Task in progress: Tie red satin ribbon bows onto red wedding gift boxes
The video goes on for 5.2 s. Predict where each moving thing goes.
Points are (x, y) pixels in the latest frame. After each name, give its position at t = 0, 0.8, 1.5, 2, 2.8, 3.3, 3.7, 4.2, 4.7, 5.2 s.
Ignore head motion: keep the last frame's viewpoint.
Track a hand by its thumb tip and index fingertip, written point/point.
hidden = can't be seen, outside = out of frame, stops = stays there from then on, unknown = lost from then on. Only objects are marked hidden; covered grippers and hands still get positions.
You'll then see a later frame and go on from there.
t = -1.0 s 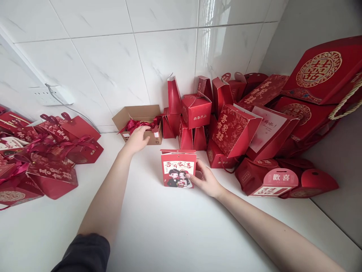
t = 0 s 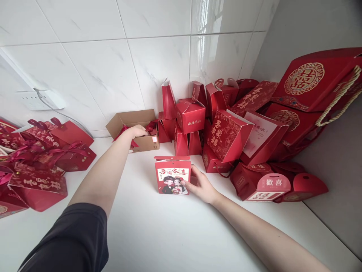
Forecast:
red gift box with cartoon wedding couple: (173, 176) (172, 178) (171, 190) stops
red handle strap with gold stud: hidden (136, 124) (153, 143) (174, 158) (162, 145) (165, 168) (176, 177) (184, 180) (199, 142) (188, 137)
left hand: (152, 131)/(148, 131) (145, 118)/(147, 123) (160, 130)/(173, 147) (181, 148)/(188, 160) (178, 143)/(172, 167) (173, 140)/(174, 117) (178, 182)/(169, 180) (180, 185)/(183, 188) (188, 161)/(189, 160) (190, 162)/(189, 176)

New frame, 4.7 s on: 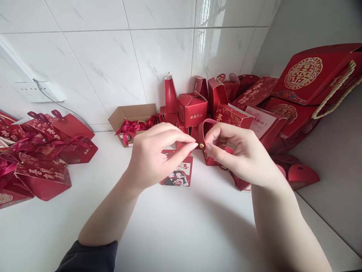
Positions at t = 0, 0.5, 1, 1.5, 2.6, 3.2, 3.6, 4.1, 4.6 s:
red handle strap with gold stud: (204, 128) (193, 125) (197, 145) (191, 142) (193, 133) (193, 135) (190, 133) (207, 160) (205, 163)
left hand: (193, 146)/(194, 145) (195, 148)/(193, 162) (191, 149)/(192, 159) (187, 145)/(187, 156) (188, 140)/(193, 136) (187, 137)/(194, 134) (188, 134)/(195, 133) (188, 141)/(197, 144) (185, 142)/(185, 147)
right hand: (207, 146)/(209, 151) (210, 147)/(201, 146) (201, 145)/(203, 149) (197, 145)/(195, 149) (197, 142)/(196, 139) (197, 140)/(194, 138) (198, 138)/(190, 137) (197, 141)/(188, 138) (195, 143)/(185, 139)

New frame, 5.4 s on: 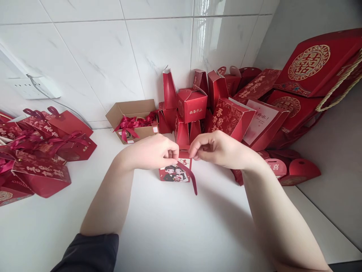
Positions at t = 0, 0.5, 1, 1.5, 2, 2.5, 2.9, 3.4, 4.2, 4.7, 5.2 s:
red gift box with cartoon wedding couple: (175, 169) (175, 169) (169, 160) (179, 159) (178, 170) (180, 155) (182, 157) (179, 159) (175, 170) (181, 164) (179, 157)
red handle strap with gold stud: (189, 172) (197, 161) (187, 186) (202, 222) (210, 206) (210, 161) (204, 150) (193, 170) (174, 206) (178, 223) (187, 200)
left hand: (174, 160)/(174, 166) (179, 149)/(179, 141) (169, 141)/(159, 150) (171, 154)/(163, 164) (179, 144)/(169, 153) (177, 143)/(178, 145) (183, 146)/(176, 151) (169, 145)/(175, 143) (167, 151)/(177, 149) (172, 160)/(180, 160) (176, 155)/(176, 149)
right hand: (199, 153)/(192, 158) (191, 154)/(192, 159) (175, 170)/(177, 179) (193, 196)/(192, 208) (193, 178)/(199, 190) (203, 147)/(202, 153) (199, 139)/(196, 142) unknown

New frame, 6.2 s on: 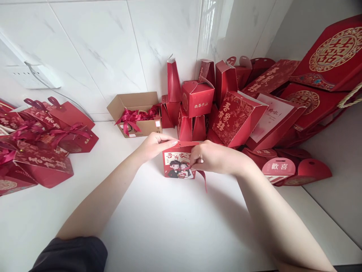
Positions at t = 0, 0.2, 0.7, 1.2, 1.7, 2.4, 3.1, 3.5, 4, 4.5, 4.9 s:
red gift box with cartoon wedding couple: (180, 161) (181, 162) (181, 163) (181, 163) (181, 162) (173, 169) (180, 165) (179, 165) (180, 164) stops
red handle strap with gold stud: (203, 174) (216, 170) (207, 152) (206, 155) (204, 162) (195, 158) (194, 136) (183, 150) (181, 146) (184, 142) (184, 145)
left hand: (178, 142)/(181, 141) (178, 143)/(182, 143) (178, 145)/(181, 145) (183, 155)/(182, 151) (179, 143)/(179, 139) (173, 156)/(171, 161) (178, 151)/(177, 155) (175, 151)/(177, 155) (178, 155)/(181, 152) (180, 147)/(178, 151) (179, 144)/(178, 149)
right hand: (196, 167)/(193, 174) (204, 166)/(200, 171) (198, 145)/(197, 149) (200, 148)/(196, 151) (196, 155)/(193, 157) (190, 151)/(186, 151) (201, 130)/(192, 130) (186, 151)/(178, 153) (185, 148)/(179, 147) (197, 137)/(187, 136) (193, 146)/(189, 148)

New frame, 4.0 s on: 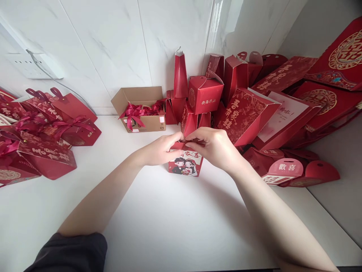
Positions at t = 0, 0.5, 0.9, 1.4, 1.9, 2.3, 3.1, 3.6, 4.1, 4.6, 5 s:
red handle strap with gold stud: (187, 142) (191, 138) (190, 141) (188, 140) (188, 139) (188, 134) (187, 137) (187, 136) (186, 138) (182, 135) (178, 132)
left hand: (184, 151)/(187, 148) (186, 143)/(184, 147) (185, 140)/(184, 145) (185, 142)/(184, 146) (184, 142)/(183, 146) (186, 141)/(183, 146) (184, 139)/(182, 146) (184, 140)/(181, 146) (183, 140)/(179, 147) (184, 145)/(181, 148) (185, 147)/(186, 147)
right hand: (192, 144)/(186, 143) (205, 133)/(195, 132) (201, 142)/(197, 144) (196, 146)/(193, 147) (195, 146)/(193, 146) (192, 147)/(194, 134) (193, 146)/(188, 145) (192, 147)/(190, 148) (192, 146)/(192, 147) (192, 147)/(192, 138) (191, 146)/(189, 145)

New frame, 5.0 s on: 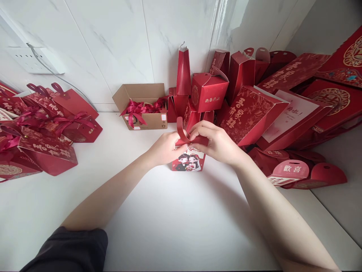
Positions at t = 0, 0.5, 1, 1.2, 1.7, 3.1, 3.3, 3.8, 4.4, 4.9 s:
red gift box with cartoon wedding couple: (188, 156) (188, 156) (188, 156) (188, 157) (189, 157) (186, 173) stops
red handle strap with gold stud: (180, 130) (179, 134) (180, 130) (181, 130) (188, 131) (184, 149) (185, 149) (185, 149) (190, 148) (189, 149)
left hand: (187, 146)/(188, 146) (187, 146)/(189, 147) (190, 145)/(190, 142) (192, 145)/(189, 144) (191, 145)/(187, 148) (184, 166)/(185, 161) (184, 166)/(186, 161) (185, 164)/(187, 159) (188, 162)/(190, 155) (186, 162)/(187, 157)
right hand: (193, 145)/(191, 143) (192, 147)/(193, 146) (191, 140)/(193, 139) (191, 140)/(193, 141) (191, 136)/(195, 139) (192, 150)/(194, 154) (192, 151)/(193, 155) (192, 149)/(193, 153) (197, 149)/(195, 151) (197, 149)/(195, 151)

